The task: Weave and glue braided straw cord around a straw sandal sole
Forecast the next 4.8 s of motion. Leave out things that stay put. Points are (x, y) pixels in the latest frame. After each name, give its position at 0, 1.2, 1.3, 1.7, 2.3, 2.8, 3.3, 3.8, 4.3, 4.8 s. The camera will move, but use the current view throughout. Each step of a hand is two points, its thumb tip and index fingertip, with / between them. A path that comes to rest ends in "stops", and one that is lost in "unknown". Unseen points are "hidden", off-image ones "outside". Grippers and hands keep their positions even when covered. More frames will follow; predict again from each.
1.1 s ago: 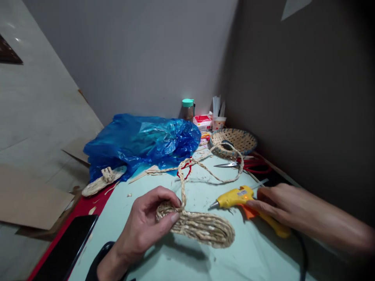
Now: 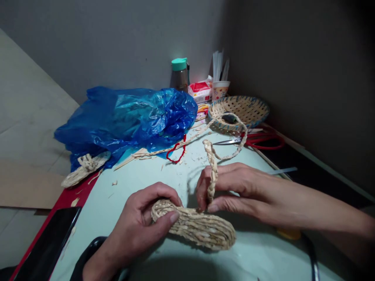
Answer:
coiled straw sandal sole: (195, 226) (189, 224) (188, 223) (181, 214) (179, 198) (185, 201) (188, 228) (189, 222) stops
braided straw cord: (213, 166) (196, 167) (196, 166) (204, 159) (206, 140) (205, 138) (201, 147) (201, 150) (202, 150) (205, 153)
left hand: (178, 210)/(181, 206) (175, 204)/(182, 208) (173, 204)/(181, 206) (168, 197)/(175, 199) (163, 189)/(169, 183) (97, 162)/(92, 155) (159, 186)/(167, 191) (186, 239)/(180, 185) (182, 228)/(186, 203) (184, 231)/(187, 205)
right hand: (204, 210)/(200, 215) (198, 208)/(203, 204) (199, 207)/(202, 203) (200, 210)/(198, 193) (196, 217)/(184, 149) (206, 217)/(194, 144) (217, 252)/(188, 157) (216, 247)/(187, 152) (210, 244)/(185, 151) (212, 255)/(186, 151)

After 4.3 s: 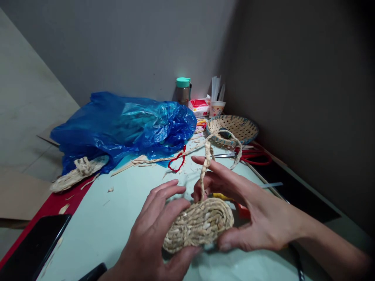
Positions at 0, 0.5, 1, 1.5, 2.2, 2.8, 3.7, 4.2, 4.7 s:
coiled straw sandal sole: (198, 225) (198, 227) (199, 233) (194, 228) (194, 226) (194, 219) (203, 229) (204, 231) (206, 235)
braided straw cord: (207, 161) (211, 164) (210, 167) (212, 167) (214, 168) (211, 163) (213, 157) stops
left hand: (185, 237)/(191, 210) (187, 239)/(193, 211) (192, 248)/(194, 222) (195, 245)/(191, 212) (191, 239)/(191, 217) (190, 225)/(185, 210) (192, 236)/(182, 204) (194, 239)/(183, 199) (194, 244)/(184, 203)
right hand: (216, 248)/(194, 161) (218, 259)/(195, 161) (225, 268)/(194, 165) (219, 246)/(190, 165) (215, 218)/(187, 176) (209, 231)/(188, 188) (210, 271)/(197, 217) (204, 268)/(195, 215) (202, 278)/(193, 221)

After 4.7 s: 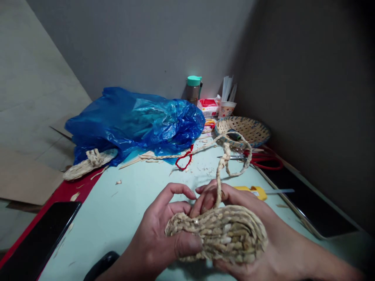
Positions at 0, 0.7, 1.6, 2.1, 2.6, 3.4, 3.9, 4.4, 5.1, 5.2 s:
coiled straw sandal sole: (217, 233) (222, 222) (218, 229) (217, 230) (223, 235) (231, 224) (235, 223) (231, 217) (190, 173) (191, 174)
left hand: (206, 241)/(193, 201) (208, 243)/(206, 202) (194, 235)/(201, 213) (188, 234)/(199, 213) (190, 234)/(200, 205) (187, 202)/(188, 211) (194, 212)/(192, 219) (196, 215)/(197, 217) (182, 183)/(176, 183) (187, 185)/(179, 185)
right hand: (211, 275)/(204, 219) (218, 254)/(217, 209) (212, 256)/(212, 217) (213, 252)/(210, 217) (216, 263)/(210, 220) (235, 269)/(225, 200) (225, 267)/(215, 205) (229, 279)/(210, 198) (220, 191)/(214, 184) (225, 186)/(214, 180)

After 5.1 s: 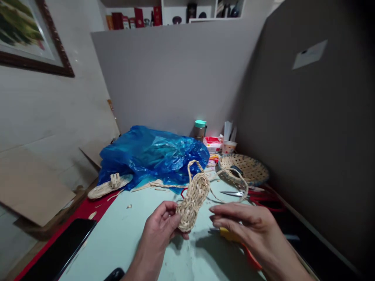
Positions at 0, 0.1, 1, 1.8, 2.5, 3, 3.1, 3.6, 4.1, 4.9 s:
coiled straw sandal sole: (193, 202) (194, 203) (227, 204) (221, 221) (216, 222) (209, 226) (208, 227) (212, 222) (215, 219) (217, 221)
left hand: (186, 209)/(180, 210) (189, 211)/(183, 212) (198, 206)/(212, 205) (201, 213)/(197, 224) (195, 216)/(200, 216) (207, 224)/(203, 224) (206, 226)/(202, 225) (207, 220)/(195, 197) (190, 204)/(183, 199) (193, 207)/(186, 224)
right hand: (214, 220)/(211, 214) (217, 215)/(211, 210) (225, 207)/(220, 207) (216, 228)/(216, 223) (211, 230)/(206, 221) (203, 239)/(202, 224) (203, 242)/(201, 226) (203, 232)/(202, 212) (209, 228)/(209, 210) (211, 227)/(208, 208)

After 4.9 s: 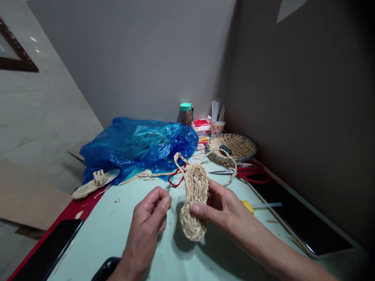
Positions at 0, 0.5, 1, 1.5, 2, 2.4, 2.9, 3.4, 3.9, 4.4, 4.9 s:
coiled straw sandal sole: (195, 202) (185, 204) (206, 247) (190, 267) (172, 266) (164, 270) (157, 274) outside outside stops
right hand: (187, 209)/(187, 191) (177, 219)/(184, 188) (203, 247)/(195, 217) outside/(186, 223) outside/(173, 230) outside/(162, 232) outside/(160, 240) outside/(155, 262) outside/(144, 262) outside/(138, 256) outside/(136, 242)

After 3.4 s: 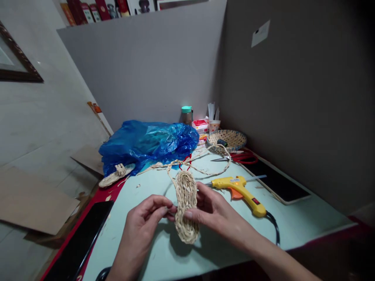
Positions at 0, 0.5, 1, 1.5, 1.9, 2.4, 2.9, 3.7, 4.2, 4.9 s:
coiled straw sandal sole: (186, 208) (181, 210) (180, 209) (180, 211) (177, 216) (171, 222) (170, 221) (169, 211) (169, 205) (165, 207)
left hand: (171, 205)/(172, 208) (156, 200)/(153, 219) (153, 215)/(158, 221) (155, 211)/(159, 210) (146, 207)/(155, 208) (145, 210)/(151, 208) (139, 214)/(144, 228) (136, 228)/(144, 227) (139, 223)/(148, 229) (136, 238)/(144, 244)
right hand: (183, 214)/(185, 198) (178, 217)/(179, 199) (178, 212)/(175, 197) (178, 210)/(171, 191) (175, 218)/(169, 200) (168, 223)/(166, 209) (166, 222)/(165, 207) (168, 216)/(168, 202) (168, 207)/(167, 197) (164, 218)/(170, 202)

